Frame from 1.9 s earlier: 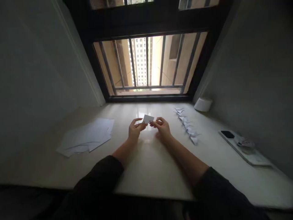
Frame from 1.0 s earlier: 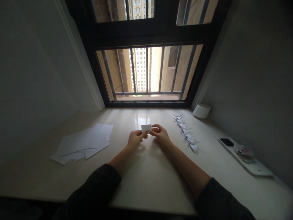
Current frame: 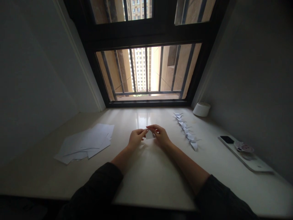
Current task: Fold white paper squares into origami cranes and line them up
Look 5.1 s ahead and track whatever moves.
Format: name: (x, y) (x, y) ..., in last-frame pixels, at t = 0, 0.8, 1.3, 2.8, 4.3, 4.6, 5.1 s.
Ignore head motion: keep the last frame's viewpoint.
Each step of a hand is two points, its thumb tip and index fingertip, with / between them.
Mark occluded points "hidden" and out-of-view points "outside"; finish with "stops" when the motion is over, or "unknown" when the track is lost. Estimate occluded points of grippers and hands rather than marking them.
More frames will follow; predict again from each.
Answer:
white folded origami paper: (149, 134) (145, 128) (146, 127) (144, 125) (145, 125) (144, 128) (145, 128)
left hand: (148, 130)/(148, 133) (142, 126)/(141, 120) (148, 131)/(147, 123) (143, 127)/(142, 127) (146, 128)/(146, 129) stops

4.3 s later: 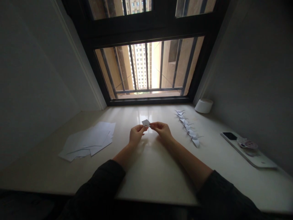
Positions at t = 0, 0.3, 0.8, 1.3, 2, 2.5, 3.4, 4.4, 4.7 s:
left hand: (148, 126)/(147, 126) (147, 125)/(147, 127) (147, 126)/(147, 128) (146, 124)/(146, 128) (145, 124)/(148, 127) (146, 125)/(148, 128) (143, 122)/(145, 123) (148, 128)/(147, 123) (148, 127)/(148, 124)

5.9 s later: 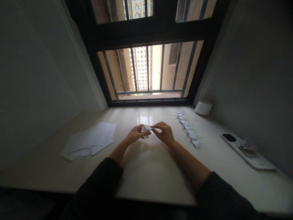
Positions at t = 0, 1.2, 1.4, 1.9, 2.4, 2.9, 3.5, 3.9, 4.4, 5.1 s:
left hand: (151, 133)/(150, 130) (148, 131)/(147, 129) (148, 131)/(148, 130) (147, 129)/(149, 129) (145, 126)/(144, 120) (148, 129)/(148, 122) (148, 129)/(149, 123) (149, 131)/(150, 126) stops
right hand: (153, 129)/(150, 128) (150, 131)/(149, 126) (151, 129)/(150, 126) (151, 129)/(149, 128) (150, 129)/(150, 121) (149, 129)/(149, 124) stops

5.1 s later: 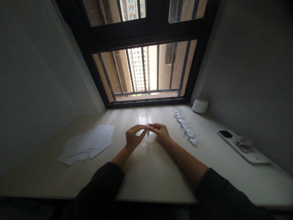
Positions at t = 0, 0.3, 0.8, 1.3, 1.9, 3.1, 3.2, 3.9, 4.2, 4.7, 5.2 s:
left hand: (147, 130)/(149, 128) (147, 132)/(149, 129) (147, 128)/(148, 127) (145, 127)/(147, 126) (146, 128)/(148, 126) (147, 129)/(145, 123) (146, 129)/(146, 125) (147, 131)/(147, 128) (146, 129)/(145, 124) (148, 130)/(148, 129) (148, 131)/(148, 131)

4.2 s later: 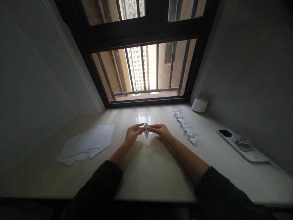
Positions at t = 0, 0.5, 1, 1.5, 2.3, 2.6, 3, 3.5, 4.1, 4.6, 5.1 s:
left hand: (146, 128)/(144, 124) (147, 130)/(148, 129) (147, 130)/(148, 130) (146, 129)/(146, 131) (143, 126)/(144, 125) (143, 124)/(144, 126) (139, 123)/(141, 124) (145, 127)/(145, 127) (143, 125)/(144, 125) (139, 123)/(141, 124) (144, 125)/(147, 128)
right hand: (149, 129)/(147, 127) (149, 128)/(149, 126) (149, 128)/(148, 126) (147, 130)/(147, 127) (146, 129)/(146, 131) (146, 130)/(146, 132) (145, 131)/(146, 133) (145, 131)/(146, 132) (145, 131)/(146, 133) (145, 131)/(145, 134) (150, 127)/(148, 128)

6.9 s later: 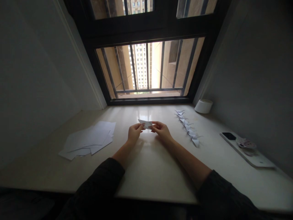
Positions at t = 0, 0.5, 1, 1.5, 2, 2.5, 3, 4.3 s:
left hand: (145, 124)/(146, 125) (142, 122)/(143, 125) (143, 121)/(144, 119) (144, 121)/(145, 120) (149, 125)/(151, 126) (152, 129)/(152, 129) (149, 128)/(149, 126) (149, 130)/(146, 122)

